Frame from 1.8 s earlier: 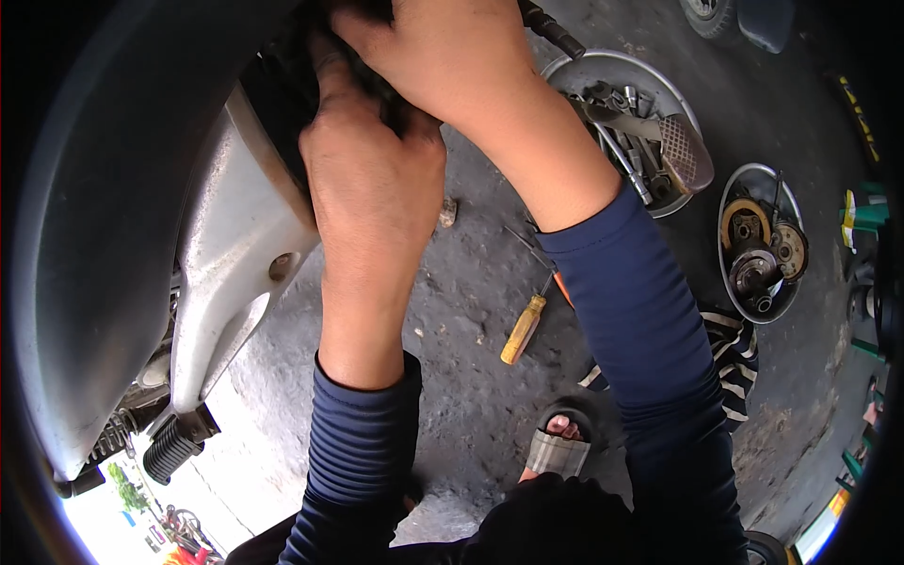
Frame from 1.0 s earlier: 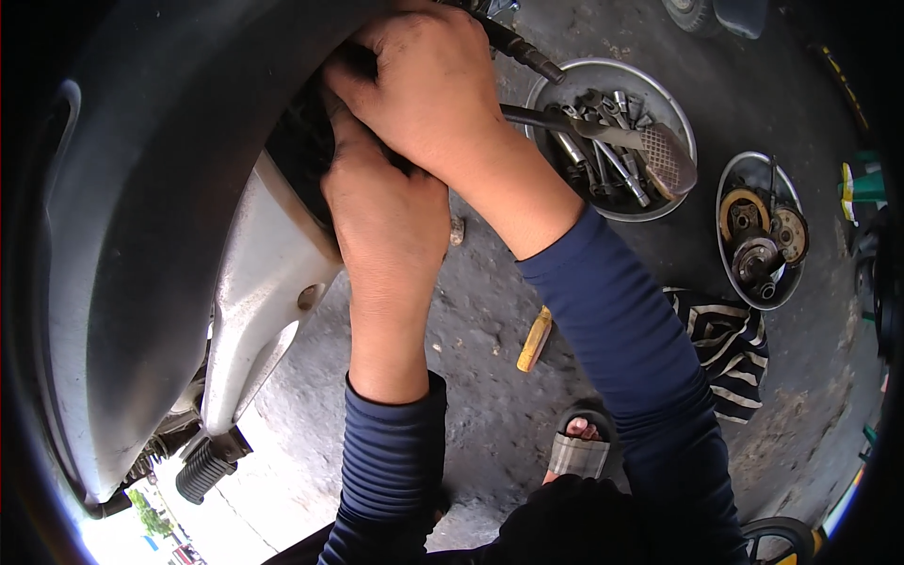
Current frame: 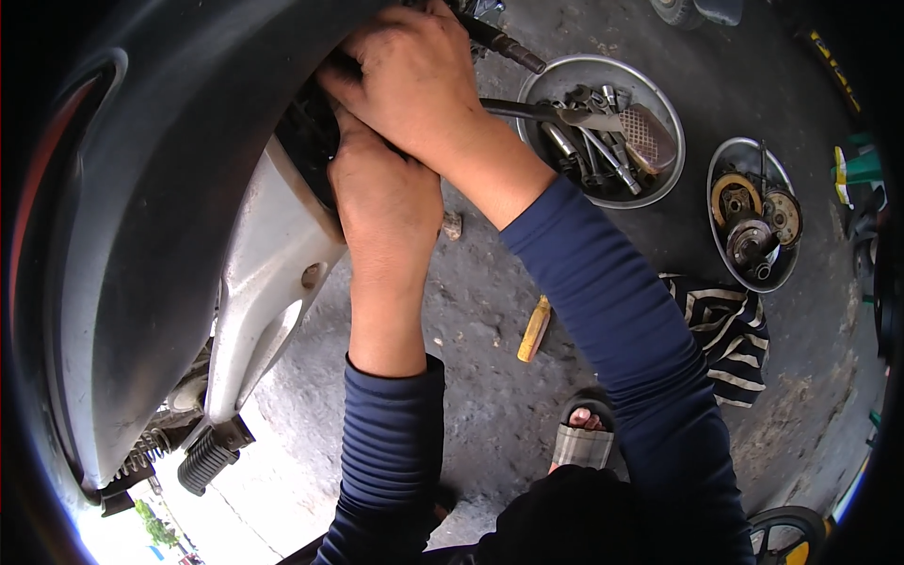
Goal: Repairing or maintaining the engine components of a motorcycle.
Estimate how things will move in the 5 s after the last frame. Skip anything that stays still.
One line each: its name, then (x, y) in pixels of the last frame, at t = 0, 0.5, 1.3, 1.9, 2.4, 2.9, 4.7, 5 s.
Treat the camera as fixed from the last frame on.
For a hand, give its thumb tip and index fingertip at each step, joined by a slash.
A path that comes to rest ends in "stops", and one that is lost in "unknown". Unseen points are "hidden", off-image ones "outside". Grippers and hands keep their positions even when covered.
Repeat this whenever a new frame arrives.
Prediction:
navy and white striped cloth: (722, 333) (722, 333) (722, 333) (683, 349) (618, 354) (570, 352) (542, 414) (558, 410)
metal bowl of wrenches and sockets: (602, 131) (602, 131) (602, 131) (602, 131) (602, 131) (602, 131) (787, 419) (789, 421)
left hand: (426, 118)/(364, 78) (423, 116)/(369, 80) (392, 131)/(342, 79) (636, 350)/(638, 320) (550, 301)/(571, 300) (556, 434)/(567, 396) (530, 419)/(527, 409) (506, 444)/(544, 403)
right hand: (331, 69)/(349, 58) (330, 65)/(337, 53) (376, 170)/(404, 134) (630, 436)/(648, 404) (562, 406)/(580, 364) (535, 402)/(531, 364) (765, 442)/(767, 426) (764, 426)/(751, 413)

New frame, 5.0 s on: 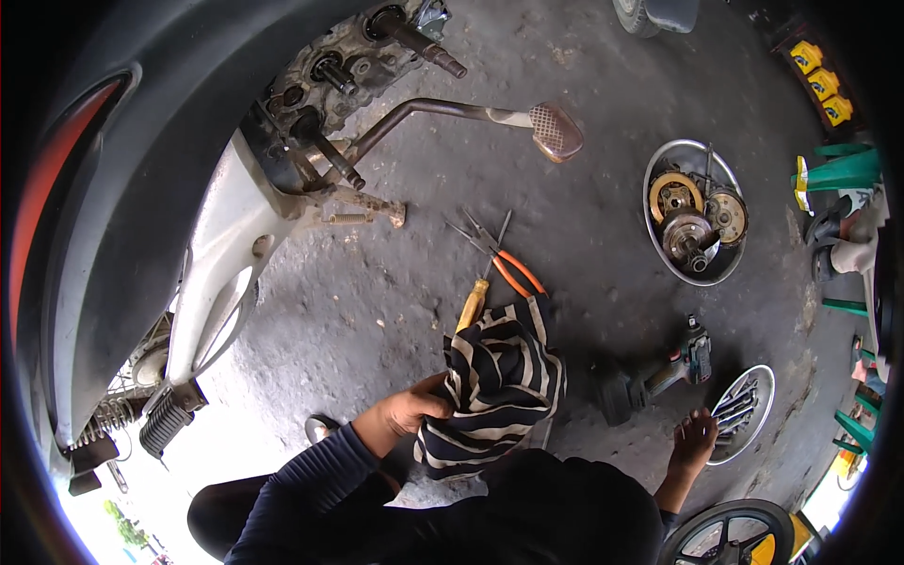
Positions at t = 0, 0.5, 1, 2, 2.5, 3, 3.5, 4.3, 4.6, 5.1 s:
navy and white striped cloth: (494, 384) (502, 399) (497, 328) (502, 159) (425, 172) (406, 210) (365, 218) (452, 316) (449, 316) (472, 297)
cordless impact wrench: (661, 374) (661, 374) (661, 374) (661, 374) (661, 374) (661, 374) (661, 374) (661, 374) (666, 377) (600, 458)
left hand: (447, 416)/(485, 381) (524, 373)/(520, 354) (509, 446)/(527, 388) (455, 262)/(468, 230) (403, 275)/(413, 256) (386, 286)/(401, 274) (366, 294)/(372, 262) (415, 370)/(419, 346) (402, 342)/(421, 325) (475, 374)/(494, 358)
right hand: (716, 421)/(702, 408) (495, 336)/(504, 305) (484, 382)/(489, 337) (484, 164)/(483, 149) (370, 130)/(366, 114) (360, 110)/(349, 105) (312, 83)/(300, 84) (640, 335)/(643, 327) (677, 343)/(699, 327) (639, 451)/(654, 457)

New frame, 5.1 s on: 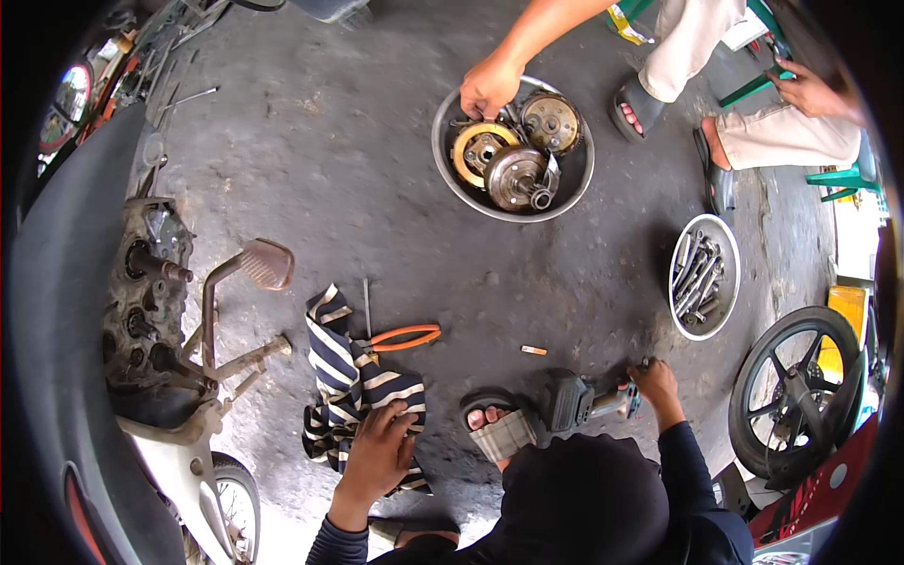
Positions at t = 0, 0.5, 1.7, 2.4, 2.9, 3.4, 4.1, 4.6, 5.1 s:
navy and white striped cloth: (360, 388) (348, 419) (348, 419) (354, 412) (355, 443) (339, 448) (340, 423) (339, 431) (339, 422)
metal gearshift linkage arm: (551, 174) hidden (548, 86) (561, 170) (465, 330) (377, 390) (390, 388) (420, 358) (405, 365)
left hand: (411, 439)/(416, 419) (372, 509)/(365, 491) (388, 527)/(376, 506) (380, 462)/(373, 456) (397, 481)/(401, 463) (394, 402)/(396, 394) (364, 387)/(365, 375) (424, 389)/(422, 402) (370, 374)/(384, 354)
right hand: (630, 372)/(650, 364) (594, 346)/(601, 341) (547, 101)/(564, 104) (544, 190)/(555, 210) (469, 370)/(488, 369) (430, 420)/(408, 409) (407, 439)/(397, 391) (405, 358)/(408, 363) (393, 339)/(395, 360)

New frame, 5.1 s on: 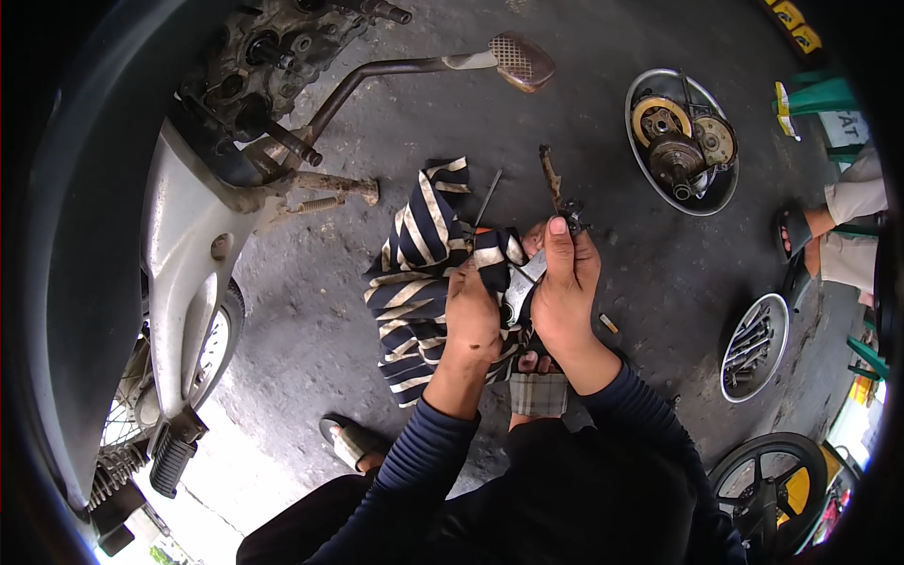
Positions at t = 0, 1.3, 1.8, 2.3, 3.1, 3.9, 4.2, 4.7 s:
navy and white striped cloth: (428, 282) (430, 282) (423, 292) (433, 286) (426, 279) (446, 309) (427, 308) (423, 296)
metal gearshift linkage arm: (544, 254) (547, 273) (526, 276) (533, 275) (488, 325) (535, 338) (518, 340) (501, 331)
left hand: (485, 251)/(507, 238) (450, 290)/(480, 281) (459, 306)/(487, 283) (420, 293)/(449, 268) (481, 343)/(476, 332) (493, 386)/(503, 330) (457, 371)/(477, 336) (464, 326)/(464, 285)
right hand: (561, 217)/(539, 243) (562, 245)/(550, 264) (532, 251)/(528, 264) (523, 269)/(520, 286) (497, 346)/(511, 338) (526, 346)/(541, 349) (523, 350)/(539, 358) (507, 336)/(516, 338)

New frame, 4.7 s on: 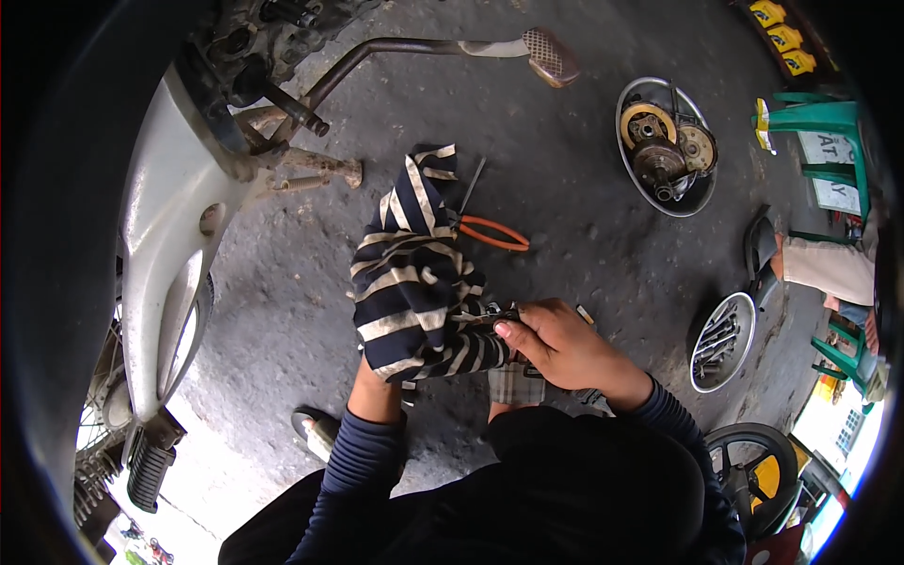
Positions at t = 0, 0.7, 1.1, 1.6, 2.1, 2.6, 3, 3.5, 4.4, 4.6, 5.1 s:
navy and white striped cloth: (417, 282) (422, 286) (419, 286) (431, 284) (430, 279) (428, 277) (423, 280) (434, 281) (441, 281) stops
metal gearshift linkage arm: (494, 319) (496, 314) (514, 298) (510, 286) (499, 262) (451, 243) (434, 249) (461, 241) (570, 272) (550, 318) (600, 236)
left hand: (456, 313)/(456, 272) (471, 323)/(478, 283) (453, 326)/(445, 307) (510, 305)/(511, 276) (509, 300)/(510, 275) (456, 282)/(460, 260) (453, 275)/(466, 263) (477, 295)/(482, 275) (532, 320)/(522, 281) (513, 304)/(499, 264) (521, 335)/(508, 303)
right hand: (502, 324)/(507, 326) (489, 322)/(494, 320) (494, 318)/(499, 314) (503, 312)/(506, 306) (510, 317)/(514, 274) (473, 343)/(482, 275) (477, 346)/(481, 333) (486, 331)/(509, 318) (533, 279)/(531, 303) (516, 321)/(520, 332) (604, 255)/(577, 298)

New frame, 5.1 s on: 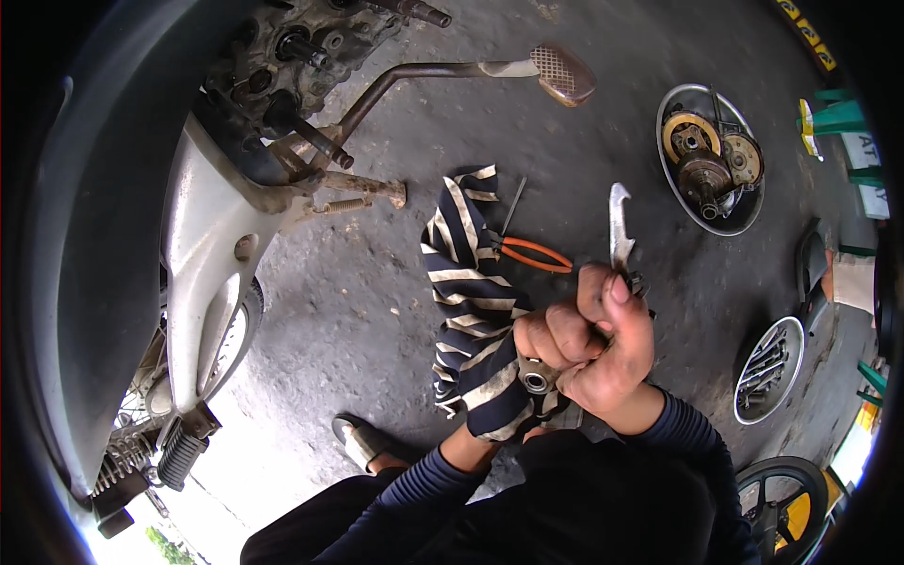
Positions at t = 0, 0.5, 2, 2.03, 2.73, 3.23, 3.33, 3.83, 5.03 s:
navy and white striped cloth: (476, 311) (477, 304) (461, 309) (455, 309) (438, 309) (453, 300) (451, 298) (465, 304) (429, 284)
metal gearshift linkage arm: (619, 268) (522, 275) (552, 283) (585, 260) (344, 287) (460, 254) (456, 249) (459, 168) (368, 59)
left hand: (550, 363)/(540, 329) (532, 389)/(546, 364) (467, 326)/(473, 321) (461, 327)/(466, 322) (367, 306)/(385, 300) (483, 326)/(488, 298) (473, 312)/(478, 277) (416, 307)/(423, 286) (359, 95)/(325, 69)
right hand: (620, 290)/(595, 332) (537, 263)/(561, 303) (553, 303)/(568, 297) (572, 286)/(584, 290) (574, 373)/(574, 347) (490, 296)/(497, 268) (476, 284)/(484, 255) (460, 188)/(467, 182) (377, 30)/(380, 29)

